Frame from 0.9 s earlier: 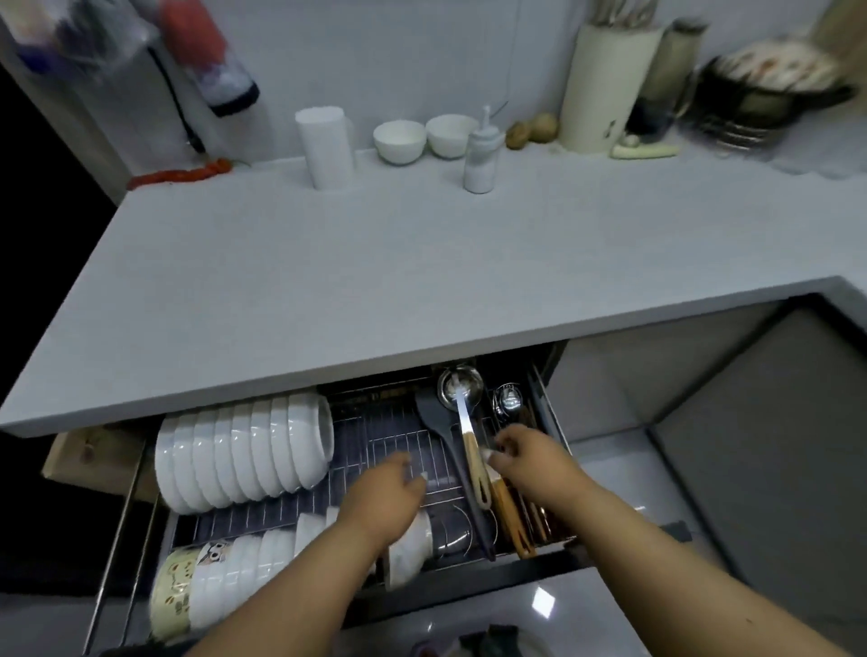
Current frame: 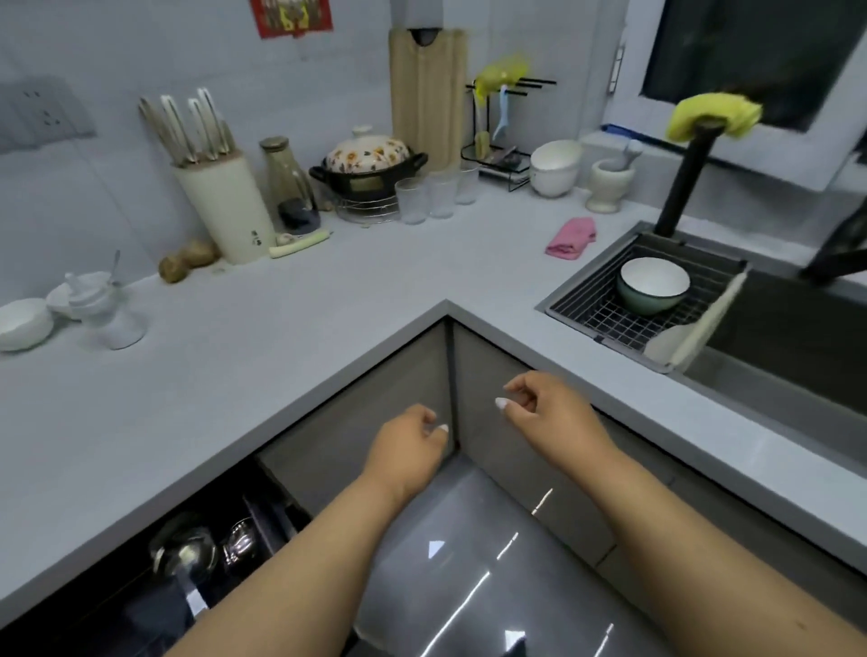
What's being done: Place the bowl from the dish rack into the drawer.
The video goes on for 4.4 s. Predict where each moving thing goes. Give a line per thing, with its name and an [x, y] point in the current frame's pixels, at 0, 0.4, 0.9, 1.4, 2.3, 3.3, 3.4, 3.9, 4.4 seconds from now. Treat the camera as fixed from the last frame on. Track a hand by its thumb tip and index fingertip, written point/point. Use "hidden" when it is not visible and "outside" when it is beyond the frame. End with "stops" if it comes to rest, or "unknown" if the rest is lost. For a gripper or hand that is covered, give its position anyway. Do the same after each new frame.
green bowl with white inside and dark rim: [653, 284] [653, 284] [653, 284] [653, 284] [655, 277] [624, 280] [612, 286] [511, 359] [289, 487]
left hand: [443, 420]/[434, 415] [532, 384]/[512, 365] [571, 335]/[555, 309] [577, 297]/[574, 270] [577, 295]/[578, 265] [597, 276]/[600, 287] [583, 286]/[591, 294] [472, 356]/[496, 364] [239, 500]/[280, 502]
right hand: [498, 399]/[503, 390] [599, 371]/[603, 370] [635, 321]/[641, 322] [625, 304]/[647, 297] [633, 293]/[652, 301] [621, 310]/[645, 318] [635, 302]/[635, 306] [568, 349]/[543, 357] [330, 463]/[329, 470]

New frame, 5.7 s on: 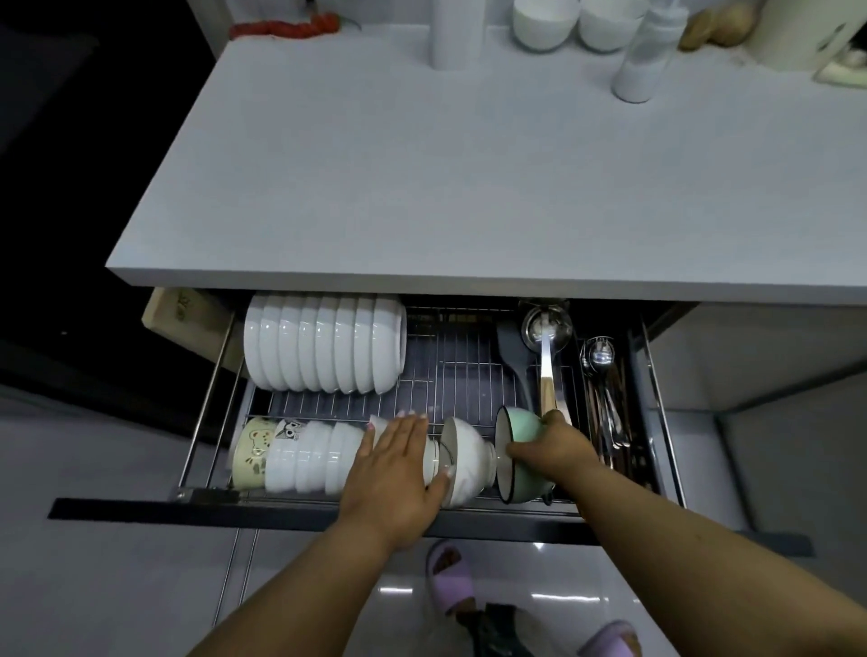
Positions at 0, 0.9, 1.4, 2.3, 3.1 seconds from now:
green bowl with white inside and dark rim: [522, 454] [493, 462] [490, 462] [493, 434] [493, 434]
pull-out drawer with wire dish rack: [433, 413] [433, 413] [433, 413] [432, 394] [444, 349]
left hand: [447, 463]/[423, 406] [446, 465]/[424, 412] [445, 464]/[424, 413] [445, 425]/[426, 380] [440, 301]/[426, 257]
right hand: [505, 445]/[540, 421] [472, 454]/[514, 430] [467, 451]/[511, 428] [520, 417]/[541, 400] [528, 298]/[547, 262]

